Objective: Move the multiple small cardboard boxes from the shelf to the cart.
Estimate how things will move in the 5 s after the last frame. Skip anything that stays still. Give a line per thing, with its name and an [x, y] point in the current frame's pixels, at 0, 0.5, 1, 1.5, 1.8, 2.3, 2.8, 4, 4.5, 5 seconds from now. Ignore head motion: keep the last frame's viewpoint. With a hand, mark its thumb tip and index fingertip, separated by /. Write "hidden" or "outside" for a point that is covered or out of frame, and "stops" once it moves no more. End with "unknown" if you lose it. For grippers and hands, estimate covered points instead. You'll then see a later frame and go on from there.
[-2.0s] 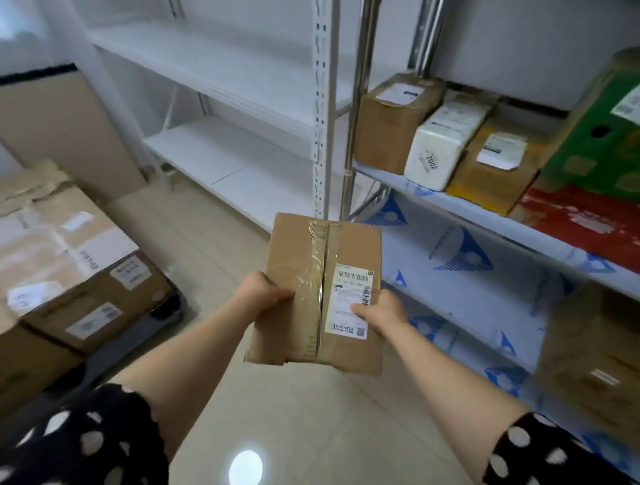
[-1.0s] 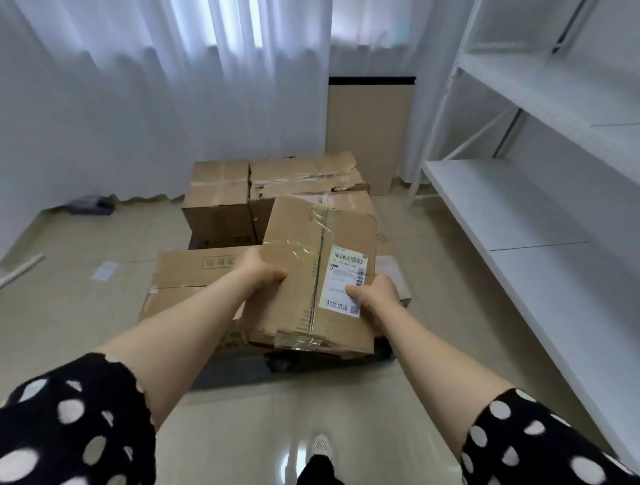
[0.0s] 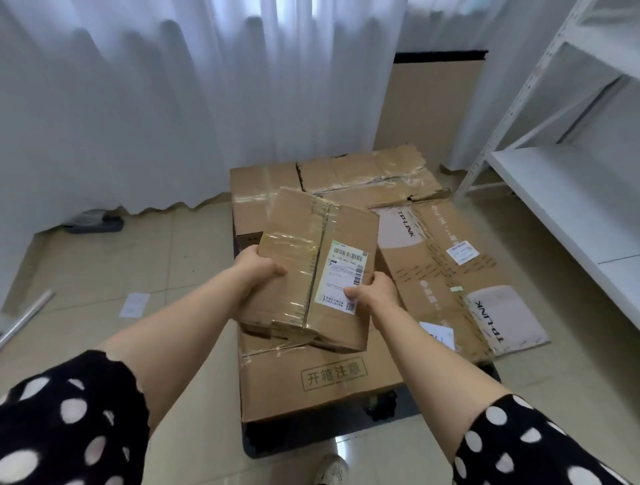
small taped cardboard box with red writing: [310, 270] [276, 244] [280, 210] [281, 202] [270, 192] stops
left hand: [290, 270]/[273, 255] [239, 220]/[233, 213] [230, 188]/[229, 173] [233, 187]/[224, 175] [247, 195]/[249, 173] [393, 329]/[415, 293] outside unknown
right hand: [345, 294]/[357, 283] [288, 237]/[297, 230] [268, 207]/[288, 196] [263, 202]/[284, 195] [271, 212]/[297, 208] [431, 369]/[483, 366] outside unknown

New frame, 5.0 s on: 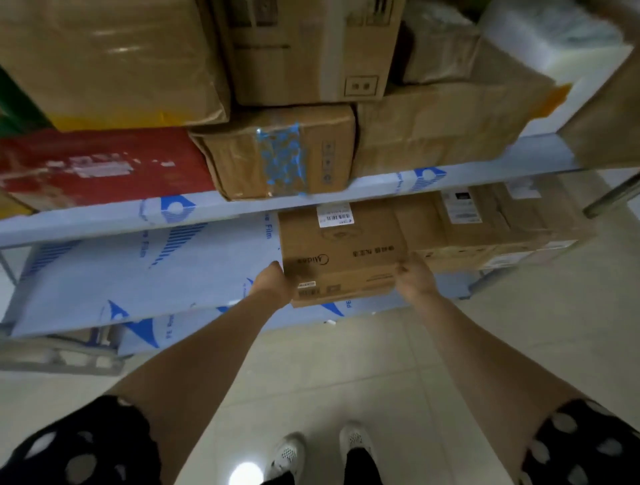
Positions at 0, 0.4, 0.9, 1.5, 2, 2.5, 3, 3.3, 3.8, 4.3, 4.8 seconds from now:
brown Midea cardboard box: [342, 250] [312, 263] [312, 275] [309, 295] [289, 343] outside outside hidden hidden hidden hidden
left hand: [291, 274]/[278, 270] [270, 265]/[254, 271] [273, 267]/[249, 264] [265, 296]/[250, 298] [215, 371]/[188, 362] outside unknown
right hand: [401, 263]/[398, 263] [365, 259]/[369, 268] [354, 274]/[364, 263] [351, 303]/[361, 296] [333, 373]/[345, 355] outside unknown

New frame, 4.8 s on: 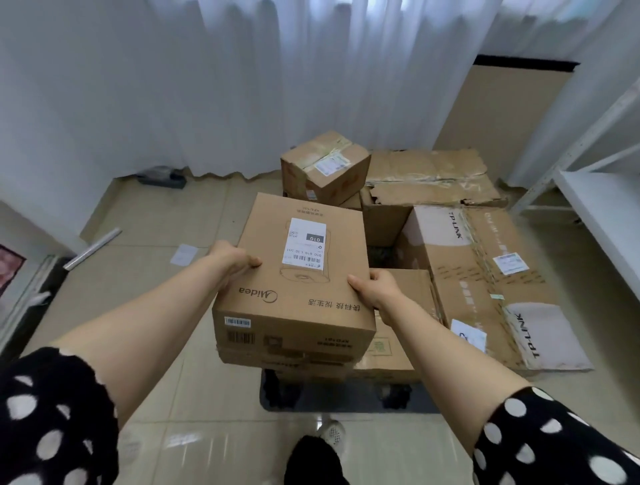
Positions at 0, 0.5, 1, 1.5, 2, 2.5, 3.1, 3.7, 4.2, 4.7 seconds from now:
brown Midea cardboard box: [298, 282] [249, 231] [239, 219] [249, 231] [256, 237] [257, 254] [285, 249] [303, 254] [310, 255] [308, 249]
left hand: [263, 260]/[245, 256] [221, 210]/[206, 209] [216, 218]/[210, 214] [228, 236]/[217, 231] [238, 240]/[224, 235] [238, 252]/[227, 246] [262, 258]/[255, 250] [278, 268]/[275, 255] [284, 268]/[280, 256] [287, 259]/[282, 244]
right hand: [349, 275]/[353, 275] [291, 227]/[293, 228] [268, 228]/[273, 226] [274, 245]/[281, 243] [280, 253]/[288, 251] [276, 275]/[285, 272] [307, 265]/[317, 261] [318, 270]/[335, 264] [325, 271]/[347, 264] [322, 266]/[340, 260]

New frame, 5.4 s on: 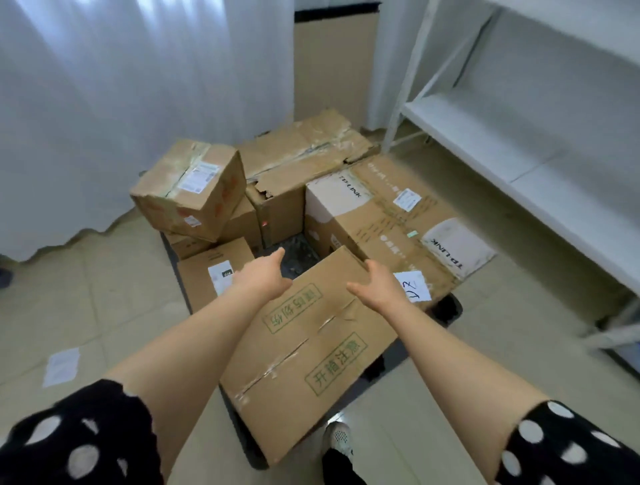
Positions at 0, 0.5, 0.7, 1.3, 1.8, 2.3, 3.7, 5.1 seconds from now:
left hand: [290, 279]/[281, 243] [574, 373]/[574, 309] outside outside outside outside outside outside
right hand: [345, 282]/[366, 263] outside outside outside unknown

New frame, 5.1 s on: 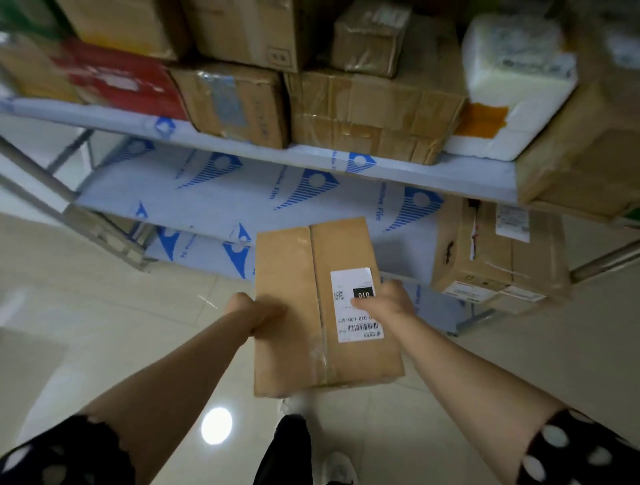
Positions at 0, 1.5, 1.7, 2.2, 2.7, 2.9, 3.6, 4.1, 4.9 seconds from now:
plain cardboard box with center seam and 010 label: [323, 305] outside outside outside outside outside outside outside outside
left hand: [285, 305]/[256, 310] outside outside outside outside outside outside outside outside
right hand: [354, 301]/[366, 297] outside outside outside outside outside outside outside outside

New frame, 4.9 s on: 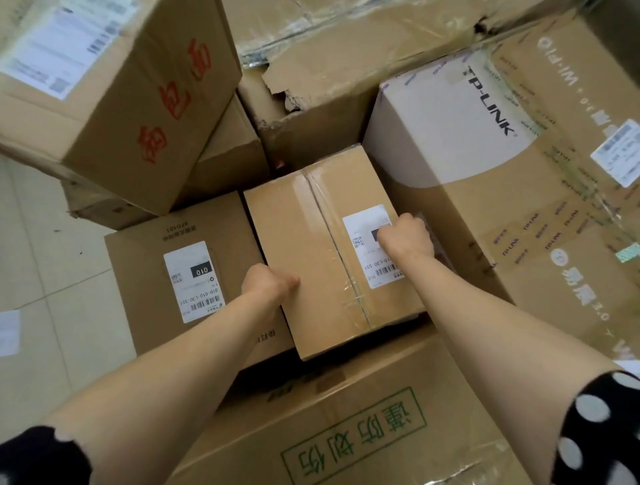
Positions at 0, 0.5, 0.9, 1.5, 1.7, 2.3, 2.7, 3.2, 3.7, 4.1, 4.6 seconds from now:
small taped cardboard box with red writing: [110, 85] [110, 85] [110, 85] [110, 85] [110, 85] [110, 85] [126, 72] [223, 169] [349, 223] stops
plain cardboard box with center seam and 010 label: [335, 250] [338, 262] [343, 263] [344, 249] [327, 250] [327, 250] [327, 250] [327, 250] hidden hidden hidden
left hand: [297, 275]/[280, 278] [313, 299]/[297, 267] [322, 296]/[290, 275] [324, 281]/[294, 253] [293, 271]/[272, 250] outside outside [121, 286]/[92, 247] [316, 310]/[286, 285] [339, 303]/[316, 272] [343, 315]/[294, 276]
right hand: [388, 231]/[399, 225] [356, 272]/[350, 233] [352, 322]/[343, 254] [360, 283]/[351, 231] [329, 280]/[330, 224] [55, 117]/[130, 122] [91, 161]/[109, 154] [309, 214]/[326, 179] [460, 283]/[469, 255] [439, 277]/[446, 246] [450, 291]/[459, 253]

